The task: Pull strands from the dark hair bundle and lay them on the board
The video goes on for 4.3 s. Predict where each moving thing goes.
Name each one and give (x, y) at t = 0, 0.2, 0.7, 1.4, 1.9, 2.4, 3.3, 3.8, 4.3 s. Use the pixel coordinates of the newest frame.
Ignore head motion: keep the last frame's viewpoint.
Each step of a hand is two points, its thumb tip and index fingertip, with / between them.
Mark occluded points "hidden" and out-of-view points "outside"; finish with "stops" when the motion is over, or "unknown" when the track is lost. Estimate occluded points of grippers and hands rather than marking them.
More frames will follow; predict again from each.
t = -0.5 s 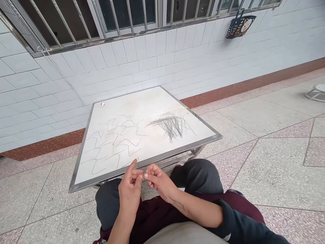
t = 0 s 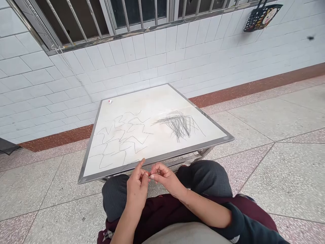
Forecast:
thin dark strand: (149, 176) (150, 176) (151, 175) (152, 171) (144, 171) (147, 170) (146, 172) (145, 176) (142, 175)
left hand: (148, 173)/(145, 160) (148, 173)/(145, 159) (149, 176)/(146, 162) (155, 181)/(156, 171) (143, 174)/(140, 161) (144, 175)/(141, 159) (143, 171)/(131, 159) (139, 173)/(130, 163) (138, 174)/(129, 164)
right hand: (152, 176)/(153, 174) (153, 177)/(154, 175) (153, 175)/(156, 176) (151, 164)/(146, 165) (149, 171)/(143, 171) (150, 168)/(151, 172) (149, 170)/(146, 169) (148, 175)/(146, 174) (147, 178)/(142, 176)

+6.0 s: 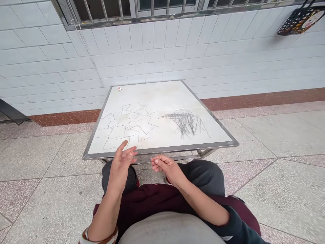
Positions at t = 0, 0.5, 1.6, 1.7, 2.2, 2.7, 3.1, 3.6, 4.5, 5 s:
thin dark strand: (145, 159) (154, 158) (153, 166) (153, 167) (153, 156) (152, 150) (157, 135) (149, 128) (154, 128) (154, 128)
left hand: (132, 151)/(128, 142) (152, 160)/(149, 153) (151, 166)/(149, 157) (150, 165)/(149, 156) (151, 154)/(151, 148) (150, 154)/(148, 147) (144, 169)/(144, 165) (143, 170)/(144, 168) (147, 173)/(147, 171) (144, 173)/(145, 172)
right hand: (155, 160)/(151, 161) (158, 158)/(153, 158) (161, 159)/(155, 156) (156, 166)/(152, 162) (156, 154)/(153, 156) (159, 148)/(158, 150) (161, 137)/(162, 138) (153, 130)/(154, 131) (158, 133)/(158, 134) (158, 136)/(157, 137)

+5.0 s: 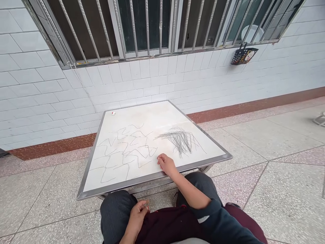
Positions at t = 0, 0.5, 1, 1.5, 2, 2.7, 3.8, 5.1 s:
thin dark strand: hidden hidden hidden hidden hidden hidden (180, 146) (156, 173)
left hand: (149, 206)/(150, 203) (143, 206)/(145, 203) (143, 210)/(145, 206) (143, 200)/(144, 194) (148, 193)/(151, 188) (149, 192)/(152, 189) unknown
right hand: (159, 158)/(158, 160) (162, 174)/(159, 174) (180, 210)/(182, 213) (187, 205)/(186, 208) (172, 140)/(172, 141) (174, 141)/(174, 143) (178, 139)/(175, 138) (167, 177)/(163, 180)

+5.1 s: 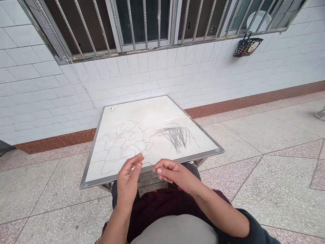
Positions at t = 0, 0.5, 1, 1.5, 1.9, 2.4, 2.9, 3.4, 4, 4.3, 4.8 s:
thin dark strand: (148, 167) (149, 170) (151, 170) (152, 173) (151, 177) (153, 176) (151, 178) (150, 177) (152, 179) (152, 179) (152, 170)
left hand: (142, 163)/(141, 156) (145, 165)/(142, 158) (140, 166)/(139, 159) (150, 171)/(145, 163) (146, 169)/(141, 162) (149, 169)/(146, 162) (147, 169)/(145, 163) (147, 170)/(146, 163) (151, 173)/(150, 165) (152, 172)/(152, 165) (146, 168)/(144, 162)
right hand: (157, 170)/(154, 173) (158, 170)/(154, 175) (160, 167)/(157, 171) (155, 172)/(152, 178) (155, 178)/(154, 184) (156, 176)/(155, 181) (153, 179)/(153, 184) (153, 179)/(152, 182) (156, 184)/(157, 188) (155, 185)/(158, 188) (159, 174)/(157, 174)

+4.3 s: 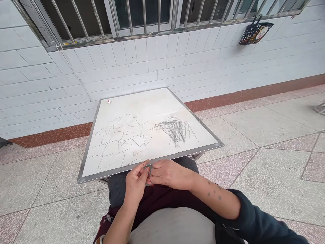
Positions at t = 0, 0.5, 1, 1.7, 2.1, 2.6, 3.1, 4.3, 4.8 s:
thin dark strand: (149, 174) (149, 165) (152, 169) (156, 169) (155, 170) (155, 170) (153, 168) (148, 118) (144, 121)
left hand: (149, 168)/(149, 160) (143, 164)/(141, 157) (151, 168)/(148, 158) (155, 171)/(152, 159) (155, 172)/(152, 160) (156, 172)/(153, 160) (153, 169)/(149, 159) (142, 176)/(143, 175) (142, 174)/(144, 174)
right hand: (152, 181)/(155, 183) (156, 169)/(154, 169) (156, 167)/(154, 169) (159, 162)/(158, 164) (161, 162)/(159, 164) (162, 161)/(158, 164) (159, 163)/(157, 164) (155, 115)/(154, 115) (147, 116)/(147, 117)

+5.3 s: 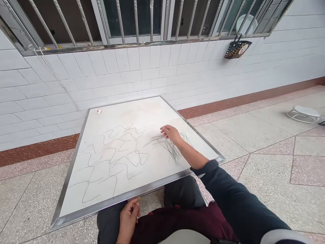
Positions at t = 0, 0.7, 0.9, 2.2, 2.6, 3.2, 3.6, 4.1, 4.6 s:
thin dark strand: hidden hidden hidden hidden (169, 146) (172, 146) (154, 169) (153, 180) (154, 192)
left hand: (140, 203)/(141, 199) (141, 205)/(140, 200) (141, 205)/(141, 200) (141, 206)/(141, 202) (141, 206)/(141, 201) (147, 214)/(148, 208) (145, 182)/(143, 173) (153, 177)/(150, 169) (148, 185)/(149, 178)
right hand: (163, 129)/(161, 131) (166, 147)/(165, 148) (166, 146)/(166, 148) (167, 146)/(166, 146) (169, 142)/(166, 141) (172, 140)/(170, 140) (157, 179)/(156, 178) (157, 187)/(155, 185) (157, 200)/(156, 200)

